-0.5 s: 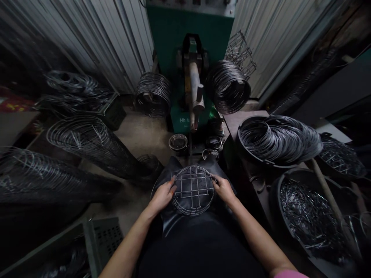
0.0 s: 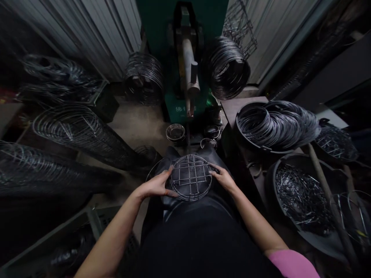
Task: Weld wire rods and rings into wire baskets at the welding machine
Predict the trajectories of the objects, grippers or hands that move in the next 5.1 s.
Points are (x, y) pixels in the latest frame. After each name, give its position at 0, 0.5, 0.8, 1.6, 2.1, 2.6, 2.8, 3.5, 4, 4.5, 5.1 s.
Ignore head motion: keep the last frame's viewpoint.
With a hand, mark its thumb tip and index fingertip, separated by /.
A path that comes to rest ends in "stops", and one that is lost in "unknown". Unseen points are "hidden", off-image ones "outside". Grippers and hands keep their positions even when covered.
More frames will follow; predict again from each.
round wire basket: (191, 177) (192, 176) (192, 178) (191, 176) (192, 177) (192, 176) (192, 176) (193, 175) (193, 176) (190, 183) (190, 193)
large wire ring: (161, 176) (149, 159) (179, 146) (191, 174) (192, 174) (193, 174) (192, 174) hidden hidden hidden hidden
bunch of short wire rods: (214, 168) (225, 165) (210, 163) (212, 164) (212, 165) (214, 165) (212, 164) (219, 154) (220, 157) (220, 167) (229, 172)
left hand: (176, 194)/(174, 167) (158, 162)/(149, 149) (157, 147)/(158, 141) (177, 167)/(175, 160) (177, 168)/(177, 162) (182, 182)/(174, 163) (187, 191)/(173, 162) (188, 191)/(173, 164) (200, 149)/(193, 153) (194, 166)/(192, 160) (184, 188)/(186, 165)
right hand: (209, 171)/(207, 163) (217, 163)/(215, 160) (205, 161)/(200, 157) (209, 164)/(205, 158) (209, 165)/(205, 159) (209, 166)/(205, 160) (208, 167)/(206, 160) (218, 153)/(215, 150) (221, 154)/(221, 152) (221, 162)/(222, 161) (232, 166)/(231, 166)

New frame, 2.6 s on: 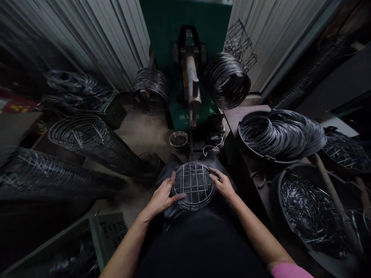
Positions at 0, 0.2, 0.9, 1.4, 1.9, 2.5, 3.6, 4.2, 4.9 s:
round wire basket: (194, 185) (193, 185) (194, 185) (194, 185) (191, 193) (190, 204) (195, 155) (195, 151) (195, 144)
bunch of short wire rods: (215, 175) (214, 174) (221, 162) (222, 166) (221, 176) (231, 182) (204, 154) (201, 154) (199, 145)
left hand: (183, 192)/(176, 171) (187, 201)/(174, 171) (188, 201)/(175, 173) (202, 158)/(195, 162) (195, 175)/(193, 169) (184, 198)/(187, 174) (194, 164)/(194, 147) (194, 157)/(193, 141) (190, 146)/(190, 131)
right hand: (210, 175)/(207, 169) (210, 176)/(207, 169) (219, 162)/(216, 159) (223, 163)/(223, 161) (223, 171)/(223, 170) (234, 176)/(233, 175) (202, 159)/(201, 156) (201, 158)/(194, 155) (197, 147)/(193, 146)

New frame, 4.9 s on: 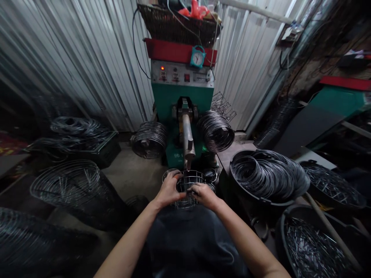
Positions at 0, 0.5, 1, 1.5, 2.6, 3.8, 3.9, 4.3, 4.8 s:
round wire basket: (189, 189) (186, 186) (185, 181) (187, 175) (183, 191) (188, 195) (187, 192) (187, 185) (186, 180)
bunch of short wire rods: (192, 191) (192, 181) (191, 177) (209, 200) (221, 216) (195, 198) (193, 195) (191, 183) (193, 176)
left hand: (184, 193)/(184, 176) (185, 185)/(183, 171) (186, 179)/(182, 166) (185, 173)/(181, 162) (180, 201)/(168, 178) (184, 202)/(180, 177) (183, 199)/(180, 175) (182, 188)/(179, 167) (185, 181)/(178, 163)
right hand: (191, 194)/(187, 192) (190, 184)/(187, 184) (191, 180)/(187, 176) (207, 197)/(208, 195) (217, 216)/(214, 212) (192, 201)/(187, 199) (192, 198)/(187, 196) (190, 186)/(186, 185) (190, 179)/(188, 175)

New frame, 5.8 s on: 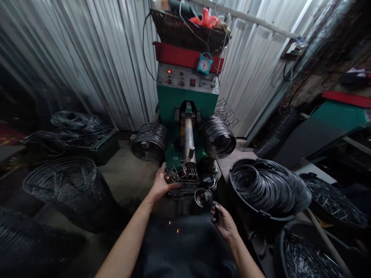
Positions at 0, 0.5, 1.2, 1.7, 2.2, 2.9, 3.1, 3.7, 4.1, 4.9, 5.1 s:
round wire basket: (182, 180) (178, 191) (186, 205) (186, 195) (185, 192) (185, 186) (184, 181) (181, 181) (178, 184) (189, 210) (189, 209)
bunch of short wire rods: (213, 210) (213, 220) (191, 209) (189, 198) (189, 190) (201, 187) (209, 212) (219, 214) (216, 220) (196, 212) (195, 212)
left hand: (179, 184)/(167, 165) (173, 200)/(161, 182) (181, 213)/(179, 185) (179, 200)/(179, 176) (182, 192)/(179, 171) (183, 185)/(178, 166) (183, 181)/(176, 164) (178, 185)/(167, 165) (174, 194)/(164, 176) (186, 219)/(185, 191) (185, 218)/(185, 190)
right hand: (215, 205)/(213, 204) (209, 223)/(205, 219) (189, 215)/(183, 210) (189, 202)/(182, 199) (188, 191)/(183, 191) (196, 190)/(196, 182) (208, 211)/(205, 207) (222, 209)/(220, 206) (213, 222)/(211, 221) (194, 214)/(188, 212) (194, 215)/(188, 214)

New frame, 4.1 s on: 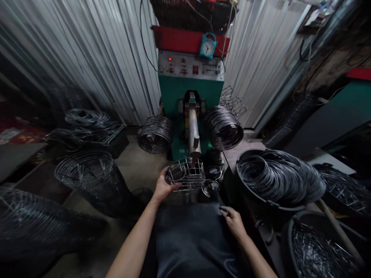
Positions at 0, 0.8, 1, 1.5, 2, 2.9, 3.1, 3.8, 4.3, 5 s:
round wire basket: (185, 175) (196, 199) (196, 199) (195, 196) (193, 186) hidden hidden hidden (191, 192) (199, 195)
bunch of short wire rods: (223, 209) (203, 201) (202, 201) (199, 199) (198, 187) hidden hidden hidden hidden (203, 200)
tall stack of wire baskets: (94, 182) (94, 182) (94, 182) (94, 182) (94, 182) (85, 178) (76, 181) (69, 185) (55, 182) (73, 187)
left hand: (181, 184)/(171, 168) (193, 207)/(192, 181) (192, 207)/(191, 180) (190, 202)/(189, 176) (188, 190)/(188, 168) (105, 170)/(102, 169) (86, 176)/(85, 173) (80, 185)/(82, 177) (93, 180)/(86, 166) (197, 204)/(188, 180)
right hand: (220, 211)/(218, 209) (201, 203)/(195, 201) (201, 204)/(195, 203) (198, 202)/(193, 200) (195, 190)/(191, 189) unknown

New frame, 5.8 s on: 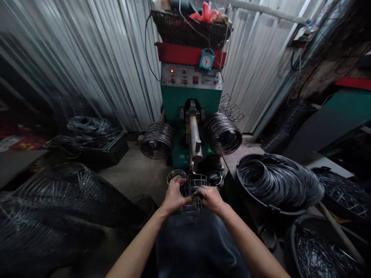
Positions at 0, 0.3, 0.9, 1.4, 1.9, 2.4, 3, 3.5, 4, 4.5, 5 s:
round wire basket: (192, 193) (191, 189) (192, 182) (191, 177) (188, 185) (185, 194) (197, 196) (193, 193) (192, 186) (191, 185) (192, 177)
bunch of short wire rods: (200, 194) (198, 185) (206, 180) (212, 177) (225, 200) (215, 214) (204, 198) (198, 196) (196, 187) (196, 180) (216, 214)
left hand: (189, 197)/(186, 181) (191, 188)/(187, 174) (191, 181)/(186, 168) (189, 177)/(183, 163) unknown
right hand: (198, 196)/(194, 196) (198, 187)/(194, 186) (201, 180)/(199, 176) (207, 177)/(208, 175) (223, 194)/(222, 192) (211, 218)/(209, 213) (201, 200)/(197, 199) (195, 201)/(190, 197) (194, 190)/(190, 188) (194, 182)/(191, 180) (213, 208)/(213, 206)

